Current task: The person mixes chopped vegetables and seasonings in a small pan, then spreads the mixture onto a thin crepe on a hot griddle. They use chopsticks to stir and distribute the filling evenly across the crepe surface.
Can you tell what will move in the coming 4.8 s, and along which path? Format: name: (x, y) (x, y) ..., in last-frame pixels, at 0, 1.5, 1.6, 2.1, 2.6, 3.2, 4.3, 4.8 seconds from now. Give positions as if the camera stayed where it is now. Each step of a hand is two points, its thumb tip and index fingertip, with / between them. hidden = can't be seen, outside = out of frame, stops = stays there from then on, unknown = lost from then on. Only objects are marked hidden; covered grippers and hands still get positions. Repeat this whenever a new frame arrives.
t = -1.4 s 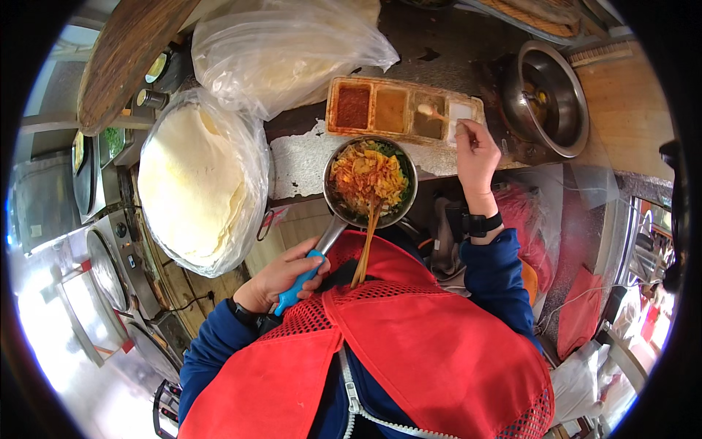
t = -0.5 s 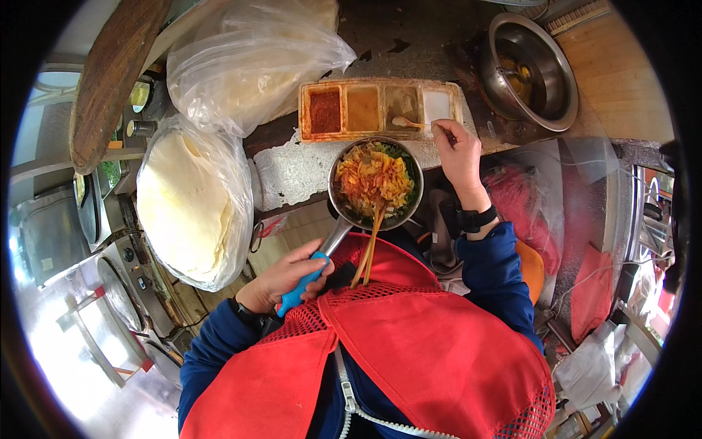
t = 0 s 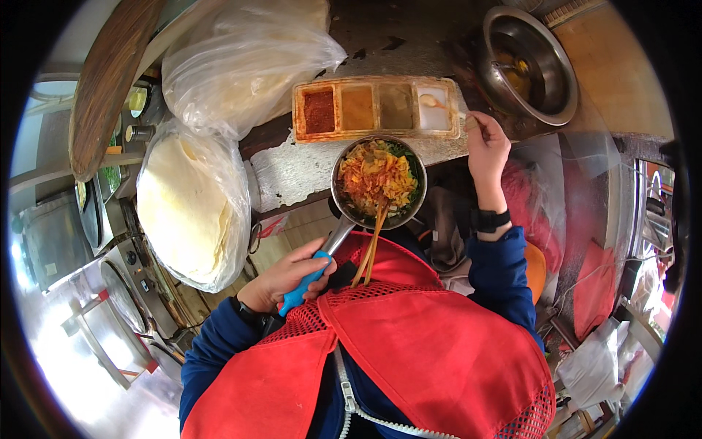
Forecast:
small steel saucepan with blue handle: (378, 183) (397, 184) (397, 183) (398, 182) (399, 182) (401, 183) (452, 157) (488, 118)
small seasoning spoon: (443, 108) (446, 162) (434, 167) (453, 117) (454, 129) (446, 158) (440, 67) (440, 67)
long metal ladle: (509, 77) (509, 77) (509, 77) (509, 77) (509, 77) (509, 77) (506, 76) (559, 97)
left hand: (325, 262)/(336, 242) (340, 259)/(350, 246) (340, 259)/(349, 242) (341, 259)/(352, 238) (341, 257)/(350, 235) (343, 258)/(352, 235) (387, 217)/(398, 206) (431, 176)/(431, 177)
right hand: (470, 122)/(468, 118) (473, 162)/(468, 158) (463, 173)/(459, 166) (475, 130)/(477, 125) (485, 140)/(481, 137) (474, 166)/(473, 159) (509, 66)/(505, 57) (590, 120)/(573, 117)

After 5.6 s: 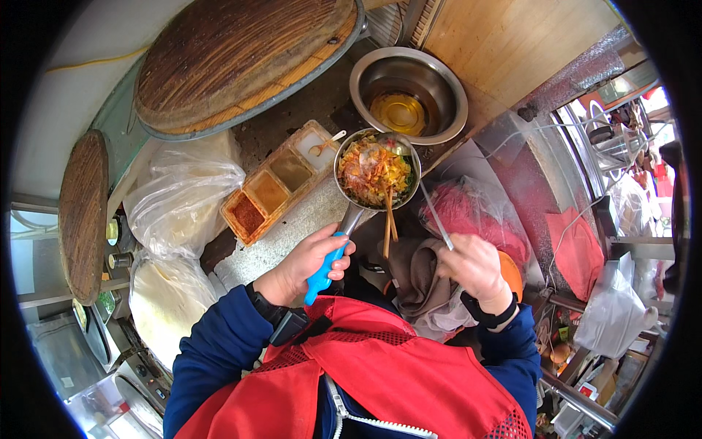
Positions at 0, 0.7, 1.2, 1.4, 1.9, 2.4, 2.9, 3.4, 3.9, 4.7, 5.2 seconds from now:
small steel saucepan with blue handle: (377, 170) (376, 170) (375, 170) (374, 172) (351, 199) (237, 244) (153, 329) (150, 358) (143, 349) (146, 358) (143, 360)
pair of wooden chopsticks: (389, 219) (389, 219) (389, 219) (389, 219) (389, 219) (274, 302) (155, 319) (145, 325) (138, 325) (140, 333) (140, 338)
long metal ladle: (426, 192) (453, 132) (434, 183) (421, 202) (423, 137) (319, 172) hidden hidden hidden hidden hidden
left hand: (344, 239)/(347, 237) (343, 237)/(346, 237) (343, 237)/(345, 237) (344, 238)/(347, 237) (321, 276)/(329, 262) (253, 338)/(259, 311) (200, 382)/(194, 360) (190, 392)/(183, 372) (186, 387)/(184, 374) (191, 394)/(182, 374) (183, 400)/(174, 375)
right hand: (443, 265)/(453, 249) (497, 134)/(480, 140) (448, 273)/(459, 253) (451, 261)/(455, 253) (437, 137)/(433, 137) (293, 304)/(271, 298) (157, 313)/(158, 310) (142, 319)/(149, 318) (136, 317)/(141, 317) (135, 332)/(142, 333) (134, 339)/(140, 339)

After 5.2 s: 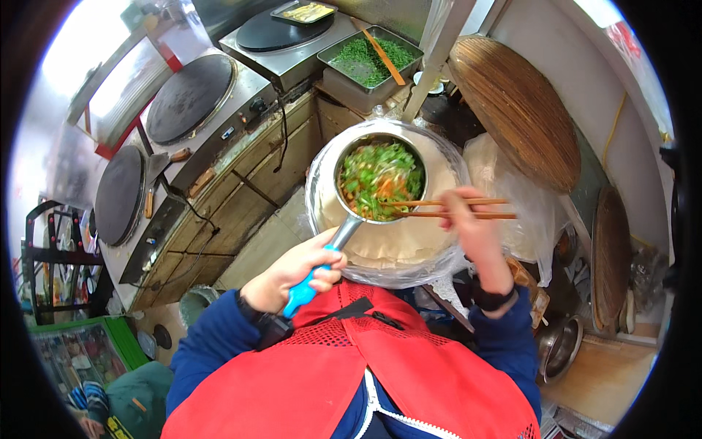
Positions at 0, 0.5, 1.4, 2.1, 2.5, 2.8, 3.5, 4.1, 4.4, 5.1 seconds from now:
small steel saucepan with blue handle: (381, 179) (384, 176) (392, 170) (391, 168) (405, 163) (400, 167) (370, 180) stops
pair of wooden chopsticks: (450, 209) (445, 213) (437, 220) (437, 219) (431, 200) (436, 212) (396, 226) stops
steel spice shaker: hidden hidden hidden hidden hidden hidden hidden (465, 122) (443, 149) (438, 166)
left hand: (346, 254)/(358, 223) (348, 238)/(365, 218) (354, 231)/(366, 209) (352, 231)/(364, 207) (355, 231)/(368, 207) (358, 225)/(371, 204) (350, 247)/(347, 226) (341, 245)/(344, 226) (340, 242)/(344, 226) (343, 241)/(350, 222)
right hand: (437, 190)/(434, 197) (438, 195)/(433, 203) (424, 214)/(422, 205) (426, 213)/(423, 205) (425, 213)/(425, 204) (421, 218)/(418, 208) (410, 101)/(414, 85) (473, 123)/(461, 126) (440, 154)/(437, 150) (428, 169)/(440, 155)

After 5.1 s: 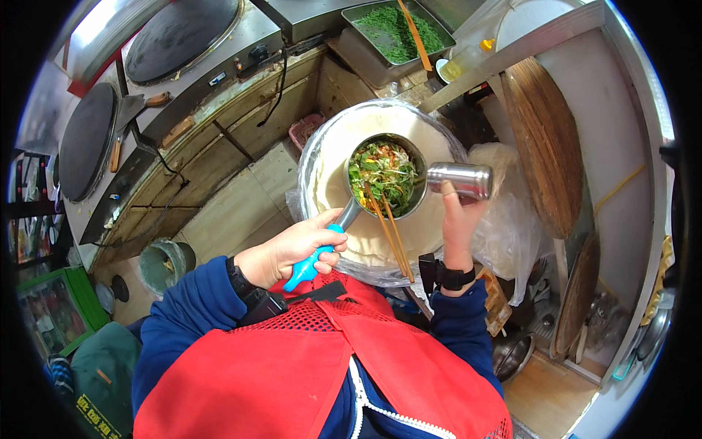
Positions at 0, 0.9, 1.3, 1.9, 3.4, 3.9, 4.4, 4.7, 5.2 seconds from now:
small steel saucepan with blue handle: (385, 177) (406, 173) (409, 168) (387, 163) (406, 181) (406, 184) (400, 180) (412, 169) (412, 165)
pair of wooden chopsticks: (392, 236) (392, 236) (392, 236) (392, 236) (444, 215) (458, 229) (457, 230) (432, 228) (430, 226)
steel spice shaker: (460, 180) (468, 160) (469, 146) (473, 138) stops
left hand: (343, 240)/(348, 213) (363, 237)/(366, 211) (368, 235)/(368, 208) (348, 241)/(344, 210) (347, 242)/(362, 211) (350, 244)/(361, 214) (337, 246)/(353, 216) (341, 238)/(356, 209) (342, 240)/(360, 208)
right hand: (447, 178)/(462, 166) (455, 161)/(464, 153) (461, 145)/(454, 143) (472, 134)/(464, 130) (450, 196)/(443, 207) (462, 201)/(455, 209) (441, 212)/(439, 214) (428, 242)/(427, 234) (430, 248)/(428, 236)

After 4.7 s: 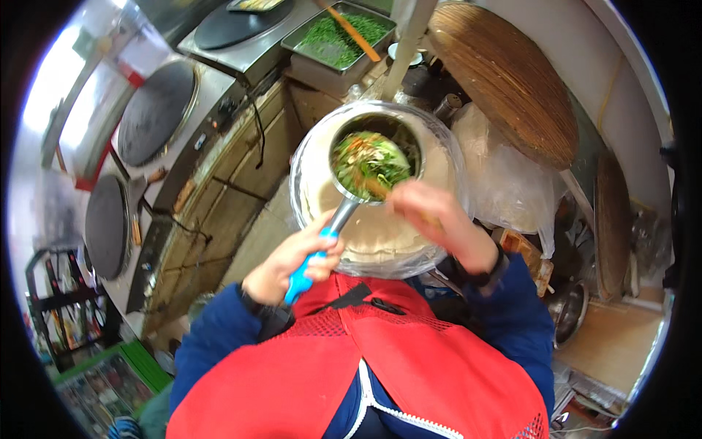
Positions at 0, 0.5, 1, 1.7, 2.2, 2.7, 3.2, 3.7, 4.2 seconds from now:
small steel saucepan with blue handle: (376, 158) (374, 155) (379, 156) (389, 161) (390, 162) (389, 158) (379, 158) (365, 170) (371, 158)
pair of wooden chopsticks: (404, 205) (400, 205) (398, 190) (404, 201) (414, 196) (417, 187) (414, 174) (436, 169) (439, 197)
left hand: (328, 242)/(341, 212) (331, 244)/(345, 211) (337, 248)/(351, 212) (342, 248)/(352, 214) (345, 250)/(357, 214) (344, 246)/(352, 212) (336, 244)/(345, 211) (335, 250)/(336, 217) (350, 241)/(352, 207)
right hand: (409, 221)/(404, 213) (417, 226)/(410, 215) (418, 215)/(410, 208) (426, 218)/(417, 212) (428, 217)/(423, 208) (429, 209)/(423, 199) (419, 199)/(417, 191) (445, 157)/(442, 163) (460, 187)/(453, 190)

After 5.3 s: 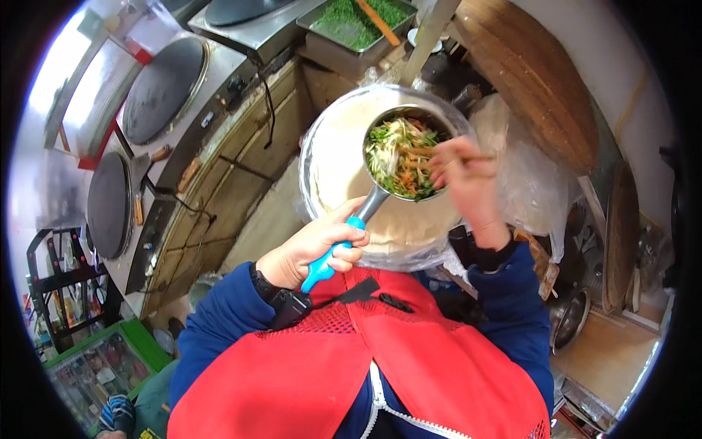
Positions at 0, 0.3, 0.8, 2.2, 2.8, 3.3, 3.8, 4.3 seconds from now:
small steel saucepan with blue handle: (409, 154) (396, 155) (390, 166) (389, 157) (403, 145) (404, 143) (399, 142) (394, 146)
pair of wooden chopsticks: (448, 156) (443, 190) (467, 179) (457, 197) (447, 185) (450, 177) (444, 200) (453, 186)
left hand: (349, 238)/(361, 201) (350, 237)/(364, 202) (343, 242)/(347, 208) (352, 238)/(368, 202) (350, 240)/(371, 200) (351, 234)/(367, 198) stops
right hand: (452, 166)/(450, 170) (429, 177)/(426, 180) (469, 169)/(464, 175) (454, 208)/(452, 202) (447, 202)/(443, 196) (447, 188)/(442, 182) (444, 195)/(436, 189) (455, 186)/(451, 180)

